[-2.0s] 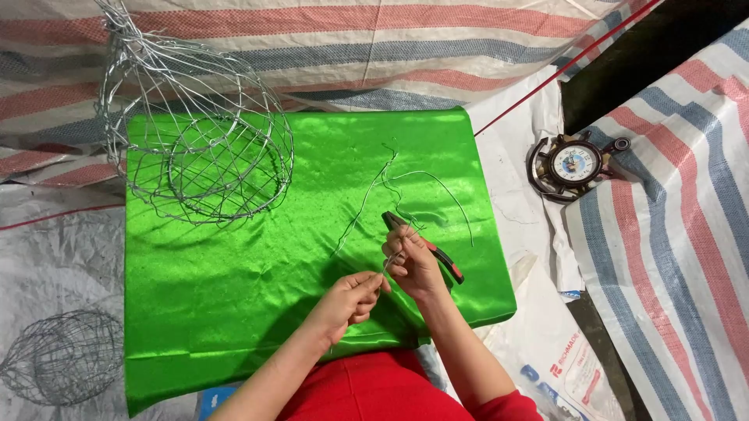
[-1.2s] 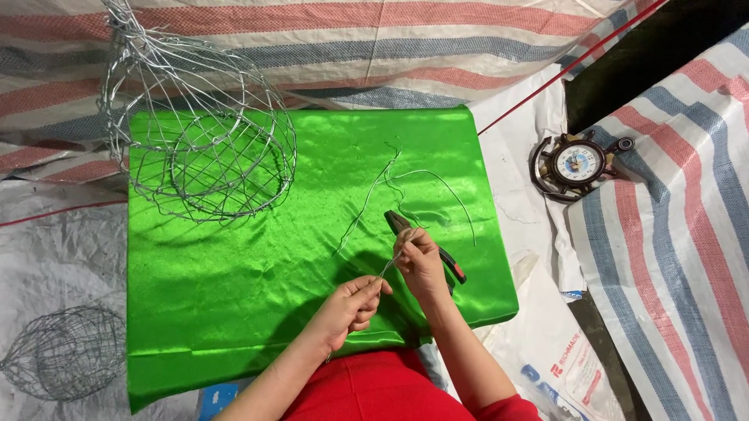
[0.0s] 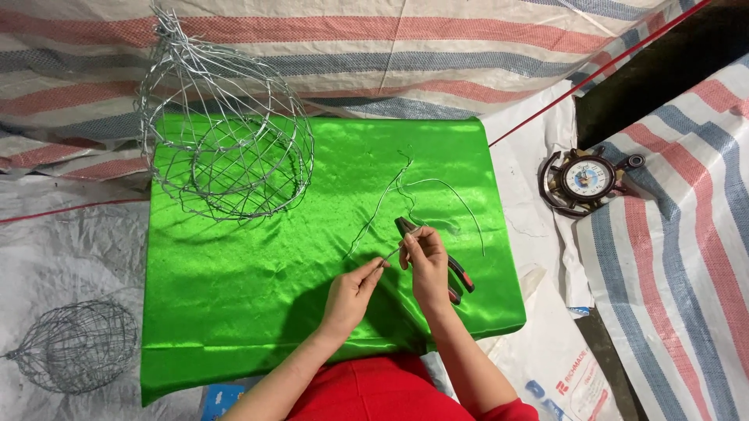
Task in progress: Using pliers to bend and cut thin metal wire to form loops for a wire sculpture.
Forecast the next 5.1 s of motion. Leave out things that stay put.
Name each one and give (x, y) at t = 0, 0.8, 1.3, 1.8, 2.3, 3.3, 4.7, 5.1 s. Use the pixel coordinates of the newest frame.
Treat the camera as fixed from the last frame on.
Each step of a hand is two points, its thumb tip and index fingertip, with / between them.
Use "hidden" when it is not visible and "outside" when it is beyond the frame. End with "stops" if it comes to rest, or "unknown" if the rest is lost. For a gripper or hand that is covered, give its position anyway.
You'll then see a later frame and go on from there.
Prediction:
pair of thin wire strands: (384, 261) (351, 241) (289, 243) (293, 242) (297, 244) (288, 251) stops
long curved thin wire: (459, 196) (459, 196) (459, 196) (459, 196) (474, 201) (381, 252) (425, 240) (358, 240)
slightly kinked thin wire: (377, 210) (377, 210) (378, 209) (435, 186) stops
left hand: (380, 274)/(385, 262) (345, 257)/(357, 240) (299, 253)/(304, 232) (298, 252)/(305, 239) (303, 256)/(302, 239) (386, 238)/(403, 241) (388, 266)/(403, 266) (349, 250)/(361, 248)
right hand: (408, 236)/(411, 237) (423, 244)/(425, 230) (374, 236)/(367, 236) (471, 231)/(451, 230) (476, 208)/(480, 206) (431, 241)/(406, 220) (476, 202)/(451, 198) (427, 284)/(449, 249)

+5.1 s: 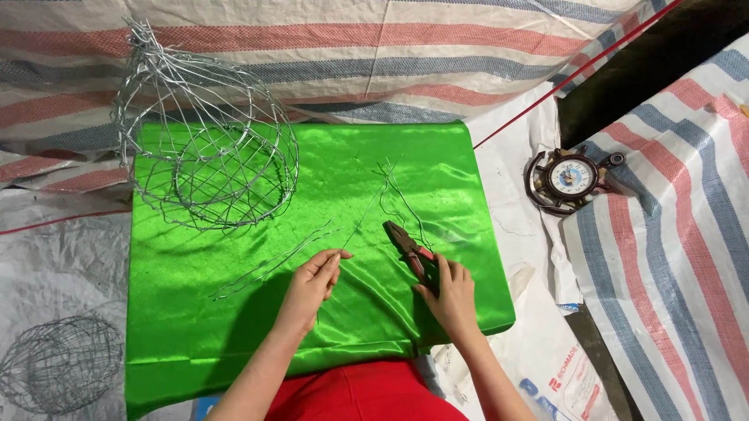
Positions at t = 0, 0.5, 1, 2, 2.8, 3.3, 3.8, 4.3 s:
red and black pliers: (413, 254) (436, 256) (413, 248) (413, 241) (409, 242) (404, 244) (415, 238) (407, 243)
left hand: (336, 258)/(349, 255) (332, 261)/(341, 254) (325, 267)/(331, 252) (315, 268)/(323, 252) (311, 268)/(321, 252) stops
right hand: (417, 288)/(438, 253) (455, 281)/(430, 271) (414, 279)/(399, 259) (415, 270)/(408, 260) (414, 273)/(402, 253) (407, 275)/(400, 254) (415, 268)/(412, 251) (409, 274)/(402, 251)

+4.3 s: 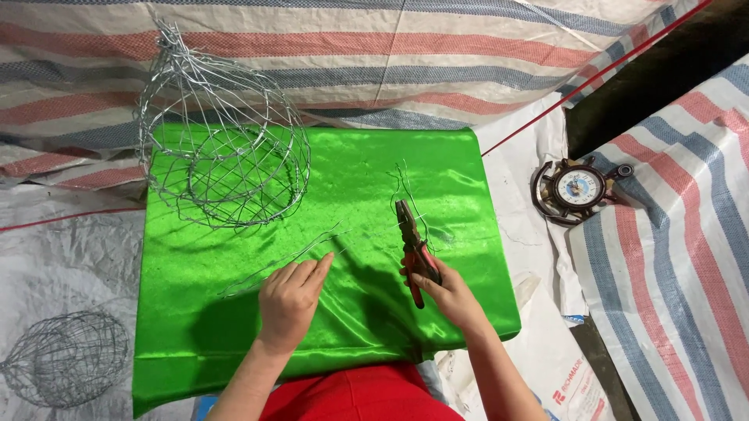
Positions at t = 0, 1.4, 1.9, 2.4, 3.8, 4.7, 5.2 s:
red and black pliers: (413, 248) (410, 249) (410, 242) (406, 252) (386, 267) stops
long curved thin wire: (341, 251) (342, 253) (344, 255) (341, 255) (365, 255) (358, 258) (356, 259)
left hand: (318, 266)/(327, 255) (320, 265)/(327, 256) (323, 272)/(332, 259) (310, 271)/(327, 257) (354, 266)/(366, 254) (350, 269)/(360, 277) (345, 268)/(361, 268)
right hand: (415, 279)/(408, 256) (409, 278)/(406, 262) (414, 272)/(413, 240) (410, 286)/(400, 261) (395, 302)/(388, 268) (398, 297)/(392, 257) (388, 308)/(387, 269)

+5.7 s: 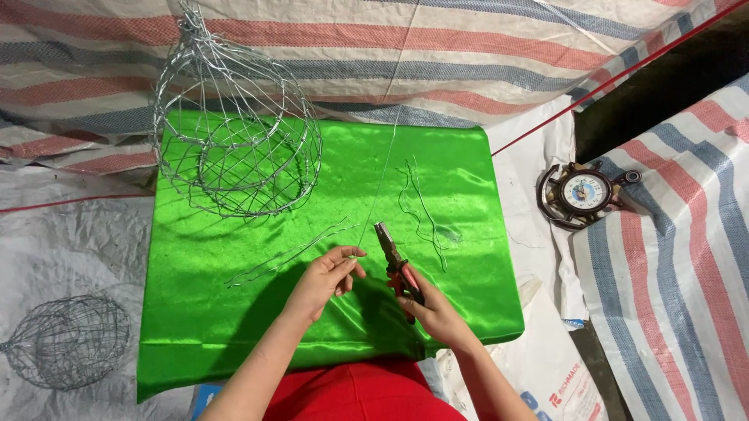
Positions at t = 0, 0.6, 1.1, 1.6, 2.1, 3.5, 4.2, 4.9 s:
red and black pliers: (397, 267) (394, 268) (391, 290) (386, 270) (403, 257) (389, 259) (382, 269) (404, 269)
long curved thin wire: (370, 216) (379, 208) (271, 282) (274, 294) (313, 238) (346, 276) (332, 273) (328, 263)
left hand: (353, 261)/(362, 251) (356, 259)/(360, 248) (351, 245)/(358, 237) (354, 264)/(363, 256) (334, 264)/(327, 227) (334, 292)/(345, 296) (322, 287)/(331, 283) (323, 270)/(328, 266)
right hand: (401, 304)/(401, 267) (398, 305)/(394, 267) (403, 329)/(390, 288) (391, 305)/(384, 270) (405, 288)/(404, 255) (392, 288)/(387, 254) (391, 307)/(385, 267) (410, 304)/(404, 268)

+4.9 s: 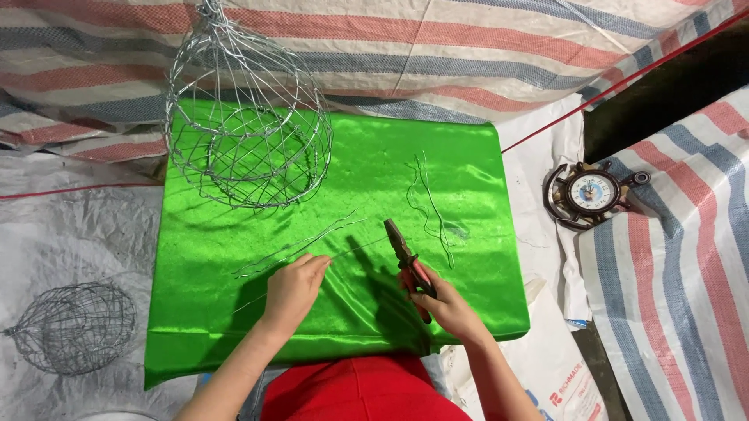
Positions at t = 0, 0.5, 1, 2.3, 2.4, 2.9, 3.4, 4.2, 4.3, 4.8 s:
red and black pliers: (408, 263) (487, 233) (459, 228) (463, 236) (463, 236) (463, 236) (463, 233) (422, 246) (406, 246) (393, 215)
long curved thin wire: (332, 256) (338, 257) (349, 260) stops
slightly kinked thin wire: (437, 210) (437, 210) (437, 210) (424, 210) (422, 214) (307, 235) (332, 226) stops
wavy thin wire: (418, 209) (418, 209) (418, 209) (349, 260) (352, 269) (382, 283) (343, 254) (333, 205) (326, 201) (345, 212)
left hand: (328, 263)/(332, 260) (386, 276)/(380, 254) (430, 397)/(460, 372) (345, 255)/(352, 259) (354, 275)/(356, 275) (364, 318)/(368, 310) (352, 283)/(360, 268) (319, 231)/(326, 215) (311, 229)/(316, 211) (312, 234)/(319, 212)
right hand: (414, 298)/(408, 262) (482, 270)/(490, 234) (447, 248)/(463, 214) (409, 250)/(422, 247) (417, 249)/(424, 248) (370, 251)/(360, 241) (450, 251)/(488, 230) (409, 280)/(395, 257) (397, 282)/(380, 254) (395, 241)/(408, 203)

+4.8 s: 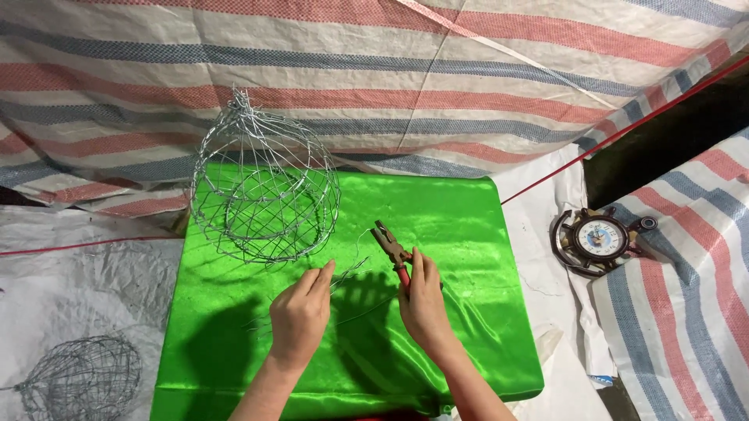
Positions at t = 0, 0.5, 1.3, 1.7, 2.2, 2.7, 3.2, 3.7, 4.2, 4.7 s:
red and black pliers: (400, 261) (401, 257) (393, 290) (384, 286) (387, 284) (398, 297) (465, 272) (398, 269) (401, 274) (394, 279)
wavy thin wire: (355, 260) (351, 259) (342, 270) (332, 279) (346, 274) (347, 276) (348, 270) (340, 263) (340, 269) (347, 274)
left hand: (324, 281)/(331, 261) (322, 283)/(328, 263) (329, 281)/(329, 265) (329, 283)/(329, 262) (370, 293)/(343, 298) (349, 291)/(332, 313) (339, 289)/(345, 319) (324, 276)/(320, 316) (325, 275)/(314, 314) (332, 282)/(325, 320)
right hand: (403, 286)/(414, 249) (404, 271)/(412, 248) (395, 323)/(374, 294) (384, 313)/(367, 289) (381, 303)/(373, 296) (401, 314)/(384, 307) (464, 301)/(443, 270) (397, 293)/(400, 259) (406, 282)/(409, 269) (390, 294)/(383, 290)

